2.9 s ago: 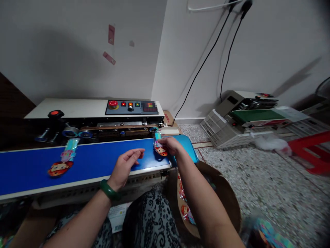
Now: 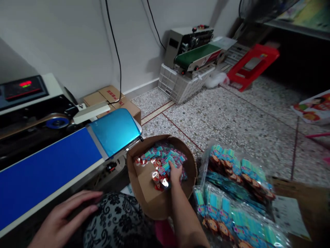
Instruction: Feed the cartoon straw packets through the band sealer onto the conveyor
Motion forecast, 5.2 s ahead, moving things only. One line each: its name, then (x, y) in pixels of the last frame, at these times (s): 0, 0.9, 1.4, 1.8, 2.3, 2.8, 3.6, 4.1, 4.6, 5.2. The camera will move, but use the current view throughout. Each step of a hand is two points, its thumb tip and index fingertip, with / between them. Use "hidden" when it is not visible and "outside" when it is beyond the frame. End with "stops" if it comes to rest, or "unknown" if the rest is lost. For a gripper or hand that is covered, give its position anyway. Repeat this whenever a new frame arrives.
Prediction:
bunch of cartoon straw packets: (168, 167) outside outside outside outside outside outside outside outside outside
cartoon straw packet: hidden hidden hidden hidden outside (50, 145) outside hidden hidden hidden
cartoon straw packet: hidden hidden hidden hidden hidden hidden hidden outside (52, 152) (32, 159)
left hand: (98, 209)/(104, 192) outside outside outside outside outside outside outside outside outside
right hand: (171, 160)/(179, 162) outside outside outside outside (73, 126)/(86, 124) outside (28, 151)/(54, 140) (85, 130)/(95, 124) (58, 136)/(68, 135)

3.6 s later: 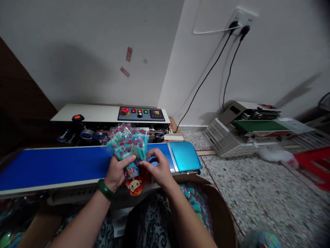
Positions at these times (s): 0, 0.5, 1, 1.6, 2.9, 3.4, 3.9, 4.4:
bunch of cartoon straw packets: (129, 153) (129, 151) (124, 150) (123, 149) (125, 151) (131, 151) stops
cartoon straw packet: (130, 154) (91, 157) (91, 157) hidden hidden hidden hidden hidden
cartoon straw packet: hidden (163, 153) (170, 152) (160, 150) (29, 160) hidden hidden hidden
cartoon straw packet: hidden hidden hidden hidden (168, 153) (139, 153) (95, 155) (95, 155)
cartoon straw packet: hidden hidden hidden hidden hidden hidden (170, 147) (156, 151)
left hand: (137, 155)/(133, 145) (134, 151)/(130, 142) (131, 152)/(126, 142) (130, 153)/(125, 142) (132, 153)/(128, 143) (138, 154)/(135, 145) (138, 154)/(135, 145) (137, 153)/(134, 143)
right hand: (143, 163)/(149, 160) (171, 148)/(173, 147) (172, 146)/(176, 144) (161, 142)/(164, 144) (169, 147)/(172, 147) (149, 149)/(151, 148) (171, 144)/(173, 142) (160, 141)/(162, 143)

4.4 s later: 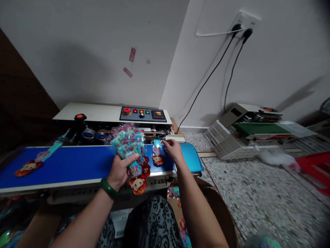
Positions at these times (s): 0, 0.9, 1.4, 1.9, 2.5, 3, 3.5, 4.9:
bunch of cartoon straw packets: (130, 151) (132, 153) (131, 151) (133, 151) (135, 151) (135, 152) (132, 152) (140, 164)
cartoon straw packet: (158, 152) (80, 155) (80, 155) hidden hidden hidden hidden hidden
cartoon straw packet: hidden (173, 150) (151, 153) (151, 153) (151, 153) hidden hidden hidden
cartoon straw packet: hidden hidden hidden (150, 154) (155, 156) (172, 151) (150, 151) hidden
cartoon straw packet: hidden hidden hidden hidden (160, 150) (180, 148) (170, 150) hidden
left hand: (139, 153)/(135, 143) (142, 157)/(139, 148) (141, 153)/(137, 144) (143, 154)/(140, 145) (145, 153)/(142, 147) (145, 155)/(143, 146) (141, 154)/(139, 145) (145, 169)/(149, 158)
right hand: (161, 142)/(163, 144) (175, 146)/(176, 145) (158, 143)/(159, 144) (155, 152)/(157, 153) (160, 153)/(159, 152) (174, 148)/(182, 147) (170, 145)/(172, 145) (157, 152)/(154, 154)

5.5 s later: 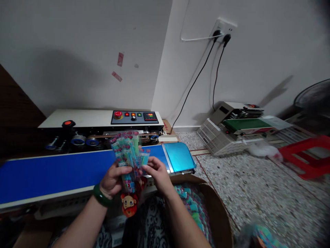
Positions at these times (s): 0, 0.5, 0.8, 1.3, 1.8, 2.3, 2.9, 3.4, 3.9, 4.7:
bunch of cartoon straw packets: (127, 164) (124, 158) (124, 155) (120, 150) (123, 153) (131, 156) (127, 156) (133, 159) (129, 157) (135, 161)
cartoon straw packet: (143, 167) (160, 153) (141, 152) (141, 152) (141, 152) hidden hidden hidden hidden hidden
cartoon straw packet: hidden hidden hidden (140, 166) (159, 150) (128, 155) (64, 163) (64, 163) hidden hidden
cartoon straw packet: hidden hidden hidden hidden hidden (143, 149) (166, 152) (135, 155) (93, 160) (93, 160)
cartoon straw packet: hidden hidden hidden hidden hidden hidden hidden hidden (163, 151) (115, 157)
left hand: (133, 167)/(137, 153) (133, 161)/(133, 154) (133, 155)/(132, 148) (127, 150)/(124, 144) (128, 151)/(125, 145) (136, 155)/(135, 146) (133, 154)/(131, 147) (137, 156)/(137, 149) (134, 154)/(132, 149) (139, 156)/(138, 150)
right hand: (144, 166)/(144, 161) (159, 146)/(160, 147) (144, 155)/(149, 147) (137, 166)/(139, 159) (159, 148)/(161, 147) (147, 149)/(143, 147) (165, 148)/(166, 148) (147, 151)/(144, 146) (164, 146)/(166, 146) (151, 149)/(149, 150)

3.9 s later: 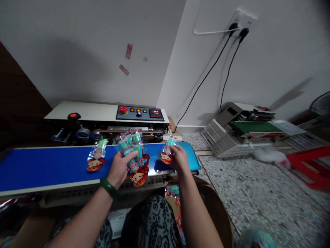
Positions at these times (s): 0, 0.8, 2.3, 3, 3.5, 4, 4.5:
bunch of cartoon straw packets: (133, 154) (139, 159) (137, 160) (136, 161) (137, 163) (137, 157) hidden
cartoon straw packet: (168, 149) (119, 153) hidden hidden hidden hidden hidden
cartoon straw packet: hidden (157, 149) hidden (56, 159) hidden hidden hidden
cartoon straw packet: hidden hidden (154, 162) (148, 155) (148, 155) (148, 155) hidden
cartoon straw packet: hidden hidden hidden hidden (168, 151) (134, 153) (88, 157)
left hand: (139, 151)/(137, 146) (143, 153)/(142, 147) (147, 155)/(146, 149) (145, 153)/(144, 148) (144, 154)/(139, 150) (145, 153)/(141, 148) (138, 148)/(137, 146)
right hand: (170, 145)/(171, 145) (157, 147)/(154, 148) (155, 155)/(156, 152) (156, 144)/(154, 142) (166, 147)/(169, 145) (134, 172)/(139, 154) (166, 146)/(168, 146)

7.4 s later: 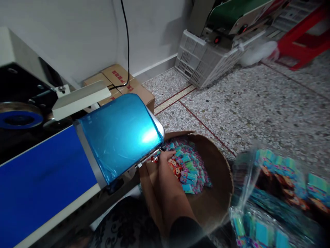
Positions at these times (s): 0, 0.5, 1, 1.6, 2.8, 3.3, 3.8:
bunch of cartoon straw packets: (166, 153) (171, 162) (182, 183) hidden hidden hidden hidden
cartoon straw packet: hidden hidden hidden hidden hidden outside (0, 181)

